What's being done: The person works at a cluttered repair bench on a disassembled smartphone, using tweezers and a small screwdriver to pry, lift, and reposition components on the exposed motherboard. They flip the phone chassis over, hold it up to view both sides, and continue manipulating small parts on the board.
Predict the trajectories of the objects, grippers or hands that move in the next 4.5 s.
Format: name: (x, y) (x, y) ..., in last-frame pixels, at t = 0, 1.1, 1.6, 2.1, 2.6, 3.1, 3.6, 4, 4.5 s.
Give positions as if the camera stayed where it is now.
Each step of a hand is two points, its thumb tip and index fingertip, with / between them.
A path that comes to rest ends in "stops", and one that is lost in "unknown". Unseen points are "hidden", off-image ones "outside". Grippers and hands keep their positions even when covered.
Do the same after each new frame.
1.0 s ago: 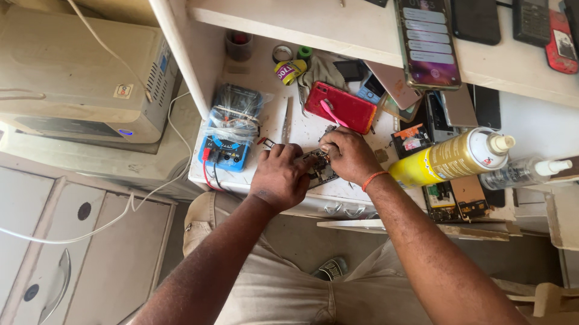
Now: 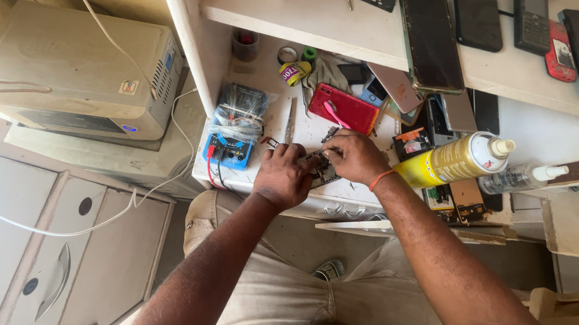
yellow-green tweezers: hidden hidden hidden hidden hidden (371, 154) (366, 158) (367, 166) (348, 161)
right hand: (328, 154)/(326, 151) (327, 147)/(325, 145) (325, 148)/(325, 148) (323, 151)/(324, 149) (352, 141)/(349, 136) (358, 178)/(361, 165) (368, 181)/(374, 165) (375, 168)/(375, 161) (344, 163)/(350, 156)

